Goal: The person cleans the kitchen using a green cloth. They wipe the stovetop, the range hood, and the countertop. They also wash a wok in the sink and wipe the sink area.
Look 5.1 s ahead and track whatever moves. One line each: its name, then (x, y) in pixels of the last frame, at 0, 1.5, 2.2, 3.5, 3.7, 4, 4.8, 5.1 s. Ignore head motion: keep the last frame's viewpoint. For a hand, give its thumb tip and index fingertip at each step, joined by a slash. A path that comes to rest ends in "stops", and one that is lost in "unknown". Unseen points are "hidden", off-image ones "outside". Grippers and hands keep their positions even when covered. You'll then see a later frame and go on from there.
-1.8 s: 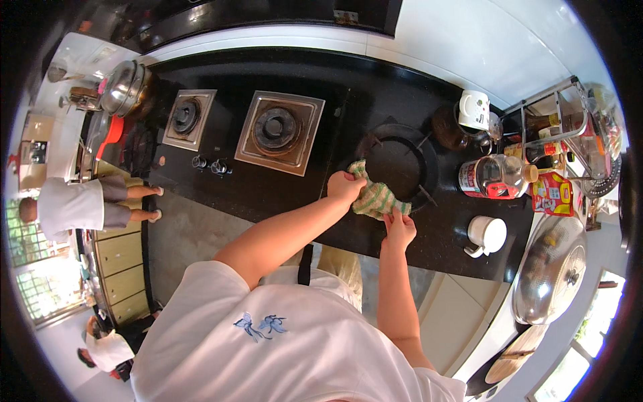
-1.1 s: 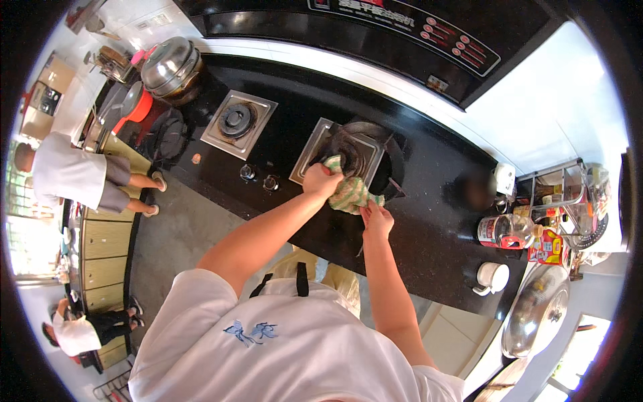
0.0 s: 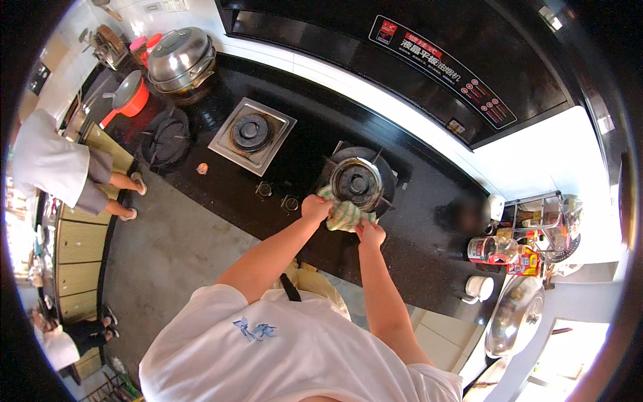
green striped cloth: (345, 214) (338, 218) (340, 209) (169, 160) (162, 165) (164, 173) (172, 175) (190, 179)
black round burner grate: (167, 138) (167, 138) (167, 138) (167, 138) (167, 138) (167, 138) (170, 138) (190, 139)
left hand: (329, 203)/(323, 203) (324, 204)/(314, 207) (326, 198)/(320, 200) (152, 156)/(149, 160) (146, 169)/(143, 174) (148, 175)/(145, 181) (158, 168)/(157, 175) (176, 170)/(174, 177)
right hand: (363, 218)/(365, 222) (357, 224)/(360, 225) (360, 212)/(360, 216) (188, 156)/(193, 163) (182, 160)/(187, 166) (185, 170)/(190, 176) (188, 170)/(196, 174) (206, 173)/(214, 178)

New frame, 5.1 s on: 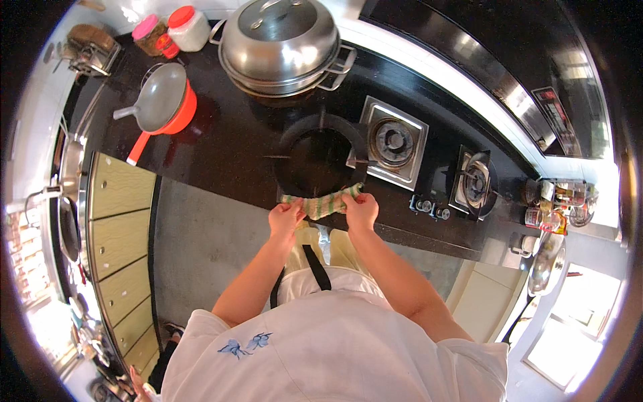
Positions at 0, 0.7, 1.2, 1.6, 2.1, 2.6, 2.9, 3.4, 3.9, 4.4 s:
green striped cloth: (323, 205) (379, 182) (392, 183) (399, 180) (344, 192) (165, 224) (128, 222) (99, 203) (95, 235) (122, 247)
black round burner grate: (321, 159) (392, 140) (394, 139) (396, 139) (388, 146) hidden hidden hidden hidden hidden
yellow-green cabinet door: (121, 242) (121, 242) (121, 242) (121, 242) (121, 242) (121, 242) (121, 242) (124, 235) (135, 255) (144, 274)
left hand: (300, 198)/(297, 206) (364, 169)/(354, 173) (375, 172)/(365, 176) (384, 173)/(373, 180) (319, 189)/(308, 193) (168, 236)/(163, 229) (118, 242)/(117, 237) (103, 245)/(102, 226) (121, 251)/(125, 257) (132, 289)/(130, 294)
right hand: (344, 195)/(352, 197) (398, 181)/(400, 186) (410, 178)/(413, 181) (417, 177)/(417, 181) (366, 180)/(372, 174) (161, 226)/(166, 211) (118, 216)/(125, 204) (94, 199)/(95, 192) (92, 233)/(92, 230) (117, 247)/(118, 242)

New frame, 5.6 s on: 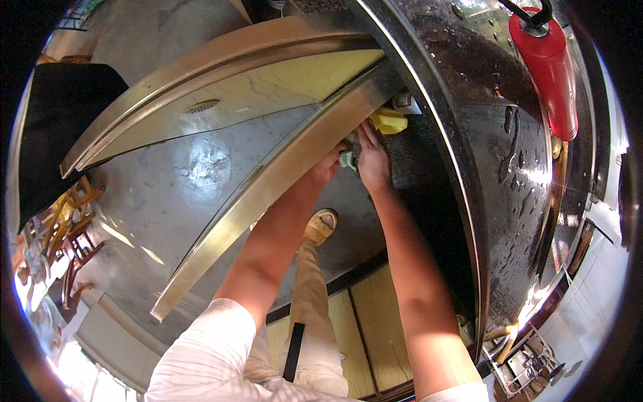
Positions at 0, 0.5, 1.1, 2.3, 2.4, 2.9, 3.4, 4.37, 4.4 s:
green striped cloth: (347, 159) (344, 157) (235, 353) (529, 162) (515, 154) (544, 154) (530, 163) (528, 155) (530, 152)
left hand: (343, 141)/(346, 133) (339, 152)/(341, 146) (238, 358)/(239, 347) (528, 136)/(539, 113) (514, 149)/(527, 131) (530, 117)/(533, 131) (532, 129)/(535, 143) (522, 117)/(508, 123) (524, 119)/(514, 128)
right hand: (367, 149)/(365, 125) (370, 145)/(364, 126) (196, 278)/(188, 253) (530, 178)/(540, 156) (508, 168)/(520, 147) (572, 146)/(564, 153) (557, 131)/(541, 138) (544, 163)/(546, 152) (553, 170)/(555, 161)

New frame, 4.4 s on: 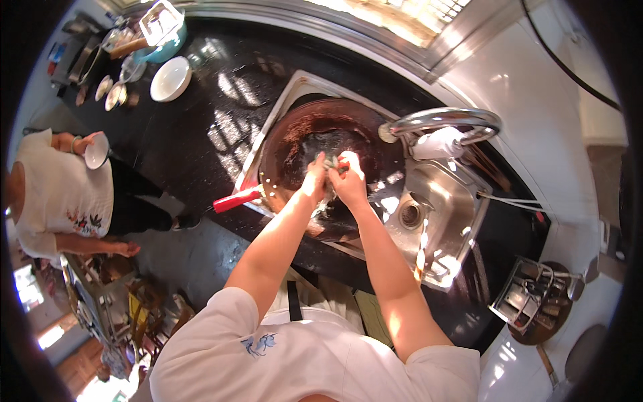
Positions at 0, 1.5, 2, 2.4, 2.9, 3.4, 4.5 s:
green striped cloth: (331, 169) (335, 173) (346, 189) (336, 193) (330, 180) (344, 182) hidden
left hand: (320, 154)/(329, 157) (328, 175)/(324, 168) (350, 161)/(354, 171) (336, 167)/(338, 176) (328, 164)/(321, 159) (344, 159)/(351, 169) (329, 172)/(330, 170)
right hand: (344, 168)/(349, 158) (341, 173)/(339, 167) (349, 154)/(349, 161) (349, 161)/(351, 160) (331, 168)/(331, 161) (356, 154)/(354, 160) (330, 165)/(330, 156)

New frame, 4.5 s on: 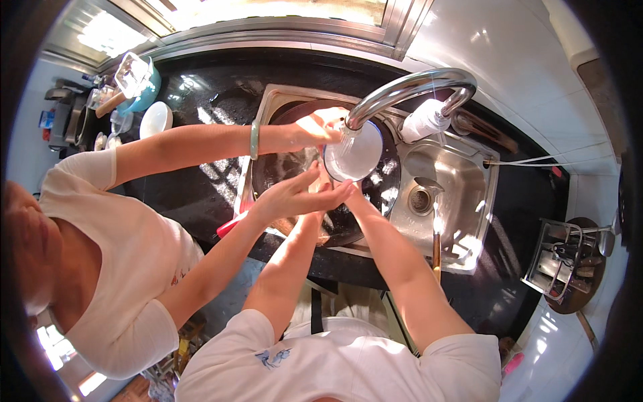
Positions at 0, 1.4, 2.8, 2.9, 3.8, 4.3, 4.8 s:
left hand: (326, 176)/(327, 173) (309, 154)/(328, 152) (323, 147)/(337, 152) (327, 151)/(339, 156) (313, 149)/(324, 164) (321, 154)/(331, 163) (312, 183)/(313, 166)
right hand: (324, 169)/(323, 160) (309, 172)/(315, 166) (318, 158)/(320, 164) (323, 152)/(326, 156) (305, 171)/(312, 178) (332, 147)/(336, 156) (346, 180)/(342, 161)

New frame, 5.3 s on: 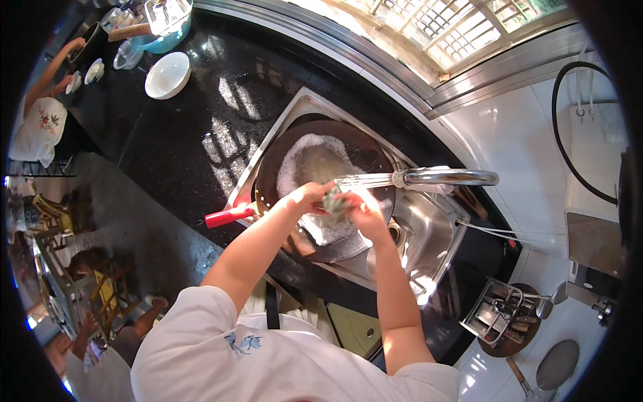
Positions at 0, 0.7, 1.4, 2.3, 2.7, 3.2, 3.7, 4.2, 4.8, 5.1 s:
green striped cloth: (336, 201) (354, 198) (350, 195) (406, 197) (405, 217) (367, 266) (368, 271) (378, 247) (407, 202) (405, 207)
black wok with red handle: (325, 189) (325, 189) (325, 189) (324, 186) (322, 185) (313, 192) (306, 204) (300, 158) (326, 198) (325, 191)
left hand: (336, 182)/(336, 195) (349, 195)/(359, 198) (353, 206)/(349, 205) (277, 201)/(276, 190) (230, 216)/(227, 204) (234, 233)/(230, 223) (236, 229)/(230, 221) (195, 236)/(189, 228) (248, 266)/(240, 257) (244, 247)/(238, 240)
right hand: (346, 209)/(341, 198) (370, 187)/(354, 165) (358, 167)/(352, 167) (421, 185)/(420, 180) (424, 205)/(424, 195) (381, 256)/(386, 249) (383, 262)/(388, 256) (393, 234)/(396, 225) (429, 180)/(426, 183) (427, 184)/(419, 192)

